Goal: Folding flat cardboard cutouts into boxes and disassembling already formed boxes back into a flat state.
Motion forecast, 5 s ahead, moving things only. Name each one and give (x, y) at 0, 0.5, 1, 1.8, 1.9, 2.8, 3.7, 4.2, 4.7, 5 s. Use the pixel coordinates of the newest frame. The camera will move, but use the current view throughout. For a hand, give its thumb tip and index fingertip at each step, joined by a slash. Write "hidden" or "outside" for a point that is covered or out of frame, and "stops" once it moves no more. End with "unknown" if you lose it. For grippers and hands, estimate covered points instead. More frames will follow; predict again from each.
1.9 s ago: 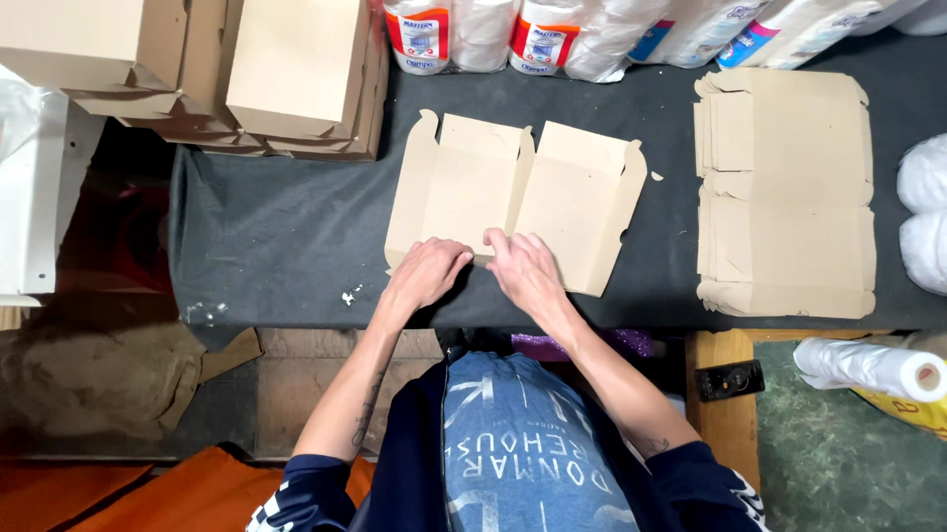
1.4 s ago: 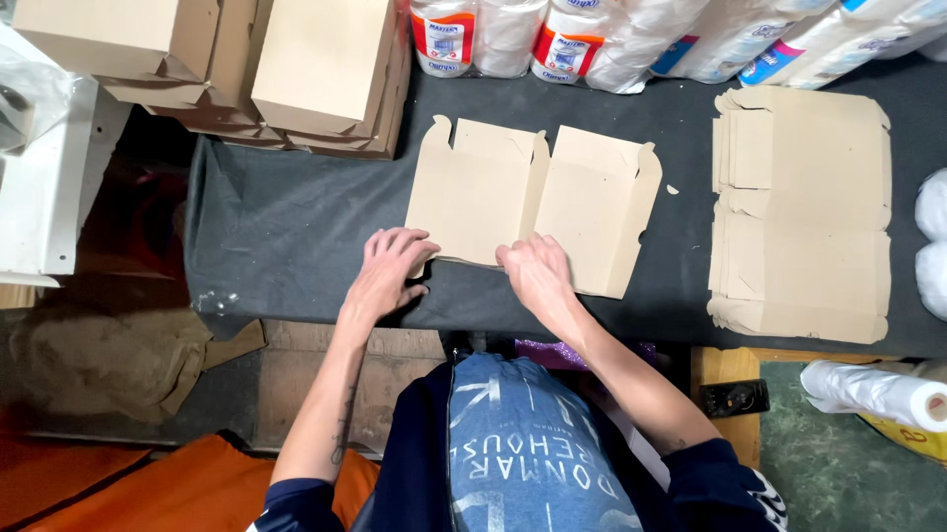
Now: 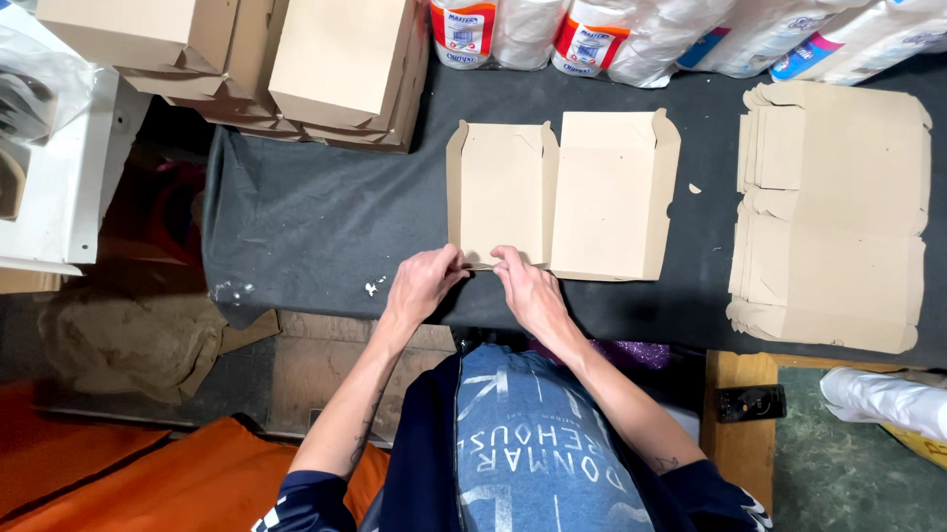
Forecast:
brown cardboard folding box: (558, 197) (561, 190) (562, 187) (519, 193) (518, 192) (519, 184) (521, 183) (524, 185) (540, 203) (563, 225)
left hand: (463, 272)/(459, 269) (469, 277)/(462, 262) (466, 284)/(470, 257) (532, 337)/(533, 305) (503, 338)/(528, 296) (535, 268)/(529, 272) (492, 256)/(495, 250) (500, 253)/(508, 247) (522, 286)/(524, 254) (477, 315)/(490, 269)
right hand: (499, 270)/(494, 255) (502, 271)/(498, 262) (504, 274)/(500, 272) (551, 323)/(545, 274) (558, 333)/(558, 307) (565, 297)/(574, 299) (555, 280)/(562, 282) (556, 277)/(564, 283) (574, 283)/(578, 282) (592, 298)/(577, 291)

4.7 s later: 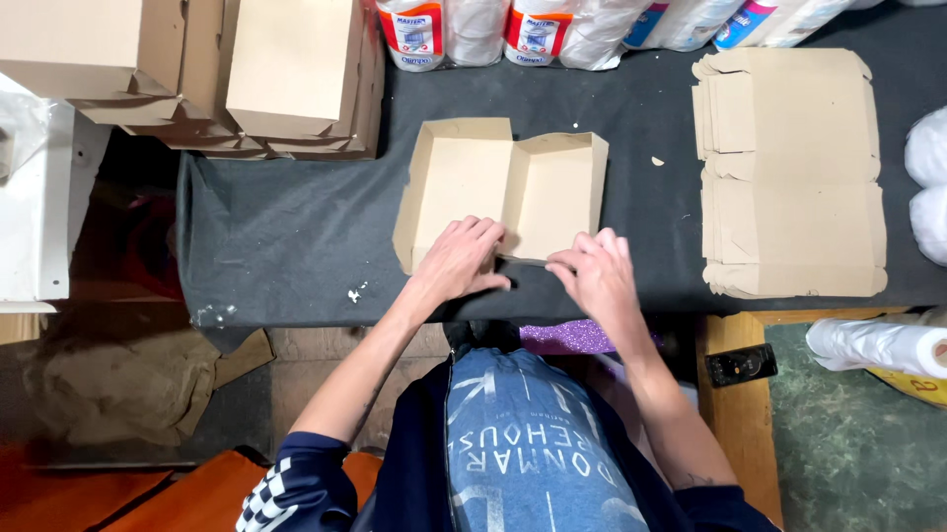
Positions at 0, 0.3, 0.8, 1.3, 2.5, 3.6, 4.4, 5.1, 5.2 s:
brown cardboard folding box: (506, 192) (534, 213) (522, 205) (525, 204) (502, 199) (301, 51) (279, 48) stops
left hand: (500, 275)/(497, 243) (460, 310)/(467, 263) (427, 283)/(432, 275) (437, 263)/(440, 262) (441, 252)/(439, 230) (338, 139)/(361, 130) (486, 296)/(495, 288) stops
right hand: (549, 266)/(553, 264) (567, 277)/(552, 272) (495, 283)/(476, 271) (506, 271)/(479, 258) (446, 259)/(447, 224) (537, 267)/(538, 245) (748, 281)/(803, 302) (760, 262)/(814, 293) (756, 264)/(815, 295)

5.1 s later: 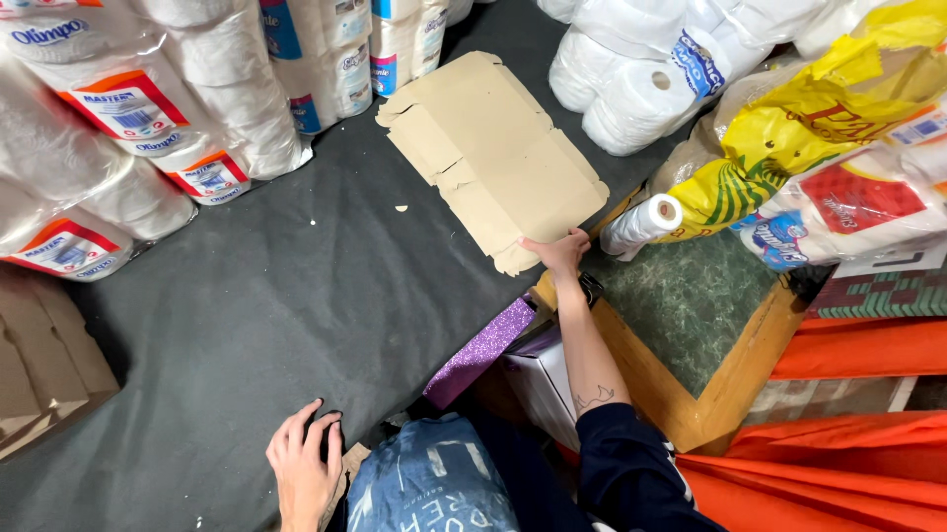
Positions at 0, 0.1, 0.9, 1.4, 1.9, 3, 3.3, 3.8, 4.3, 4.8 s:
brown cardboard folding box: (493, 160) (492, 161) (515, 184) (231, 398) (262, 372) (249, 366) (240, 371) (227, 380) (235, 365) (227, 365)
left hand: (334, 431)/(339, 420) (334, 432)/(339, 420) (319, 427)/(320, 417) (301, 451)/(233, 452) (350, 390)/(348, 391) (278, 452)/(277, 434) (260, 432)/(266, 430) (261, 432)/(274, 428) (274, 505)/(225, 453) (252, 468)/(256, 460)
right hand: (519, 238)/(568, 233) (518, 240)/(570, 233) (511, 201)/(537, 199) (415, 353)/(400, 377) (440, 351)/(423, 353) (375, 392)/(357, 380) (329, 400)/(334, 396) (309, 397)/(301, 393) (325, 388)/(320, 388) (288, 422)/(270, 415)

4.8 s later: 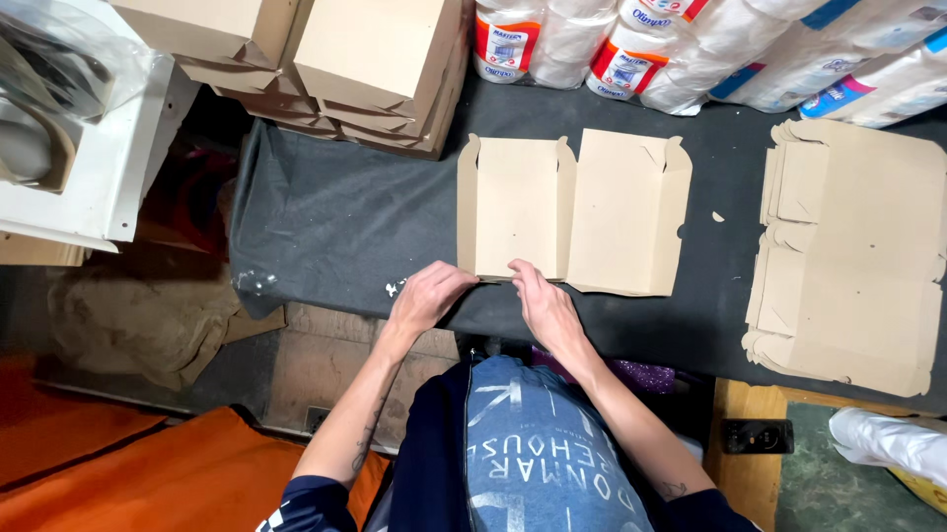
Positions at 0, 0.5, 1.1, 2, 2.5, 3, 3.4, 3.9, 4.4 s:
brown cardboard folding box: (570, 213) (573, 213) (554, 200) (550, 209) stops
left hand: (469, 286)/(475, 284) (485, 285)/(487, 287) (473, 293)/(474, 290) (553, 302)/(546, 288) (575, 286)/(574, 293) (578, 286)/(571, 300) (584, 288)/(569, 303) (582, 289)/(578, 295) (527, 281)/(526, 270)
right hand: (518, 283)/(511, 266) (514, 283)/(509, 266) (582, 294)/(591, 294) (603, 337)/(604, 332) (607, 317)/(612, 309) (607, 317)/(610, 313) (614, 318)/(612, 315) (594, 311)/(602, 289) (587, 307)/(588, 298)

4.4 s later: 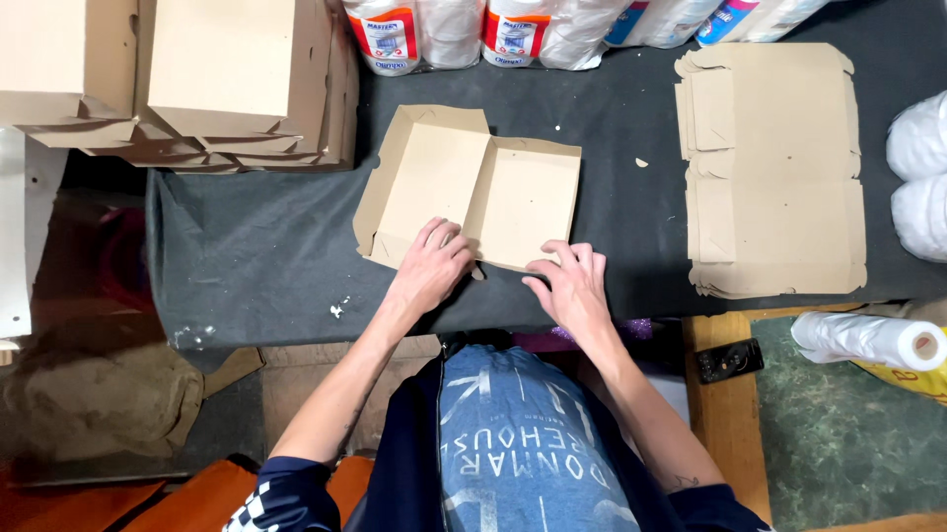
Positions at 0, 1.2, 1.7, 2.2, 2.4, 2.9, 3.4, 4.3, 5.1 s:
brown cardboard folding box: (472, 192) (485, 195) (510, 227) (500, 217) (501, 215) (501, 218) (509, 216) (512, 216) (470, 215)
left hand: (470, 270)/(465, 259) (488, 282)/(483, 256) (416, 306)/(424, 295) (416, 292)/(419, 293) (414, 292)/(417, 291) (428, 291)/(429, 295) (426, 288)/(422, 286) (423, 285)/(417, 285) (451, 269)/(429, 240)
right hand: (532, 282)/(531, 273) (531, 276)/(538, 275) (516, 317)/(498, 294) (467, 285)/(460, 283) (469, 281)/(461, 283) (465, 284)/(453, 288) (484, 290)/(473, 289) (476, 286)/(470, 286) (488, 278)/(505, 215)

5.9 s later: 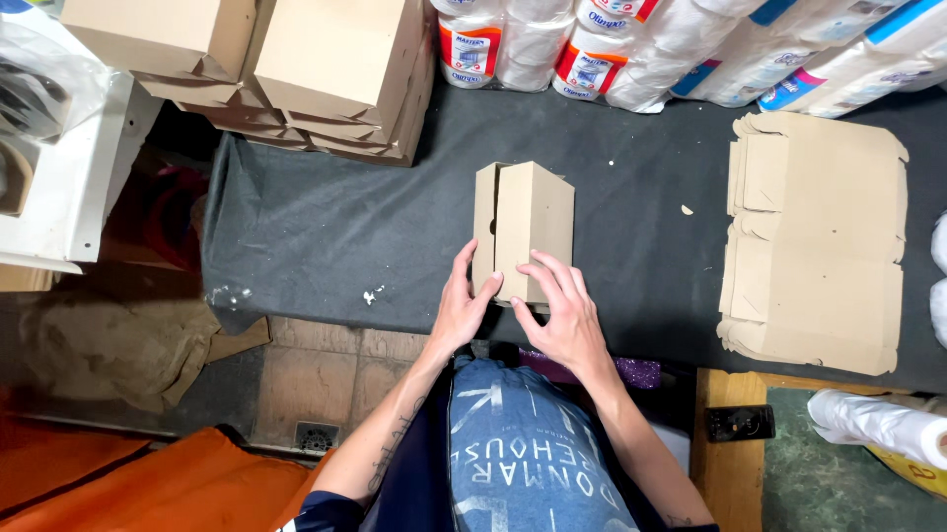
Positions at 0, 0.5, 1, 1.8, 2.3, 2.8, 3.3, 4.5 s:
brown cardboard folding box: (524, 233) (517, 226) outside hidden hidden hidden hidden (294, 3)
brown cardboard folding box: (815, 242) (815, 242) (815, 242) (833, 240) (836, 238) (831, 241) (835, 245) (537, 254)
left hand: (496, 276)/(472, 243) (504, 291)/(469, 236) (390, 96)/(385, 101) (504, 249)/(509, 236) (500, 323)/(505, 308) (499, 324)/(504, 310) (499, 327)/(505, 312) (514, 331)/(519, 323)
right hand: (516, 300)/(519, 268) (525, 305)/(530, 257) (571, 326)/(569, 303) (762, 342)/(815, 374) (766, 327)/(830, 359) (759, 328)/(815, 365) (768, 330)/(833, 360) (642, 314)/(629, 318)

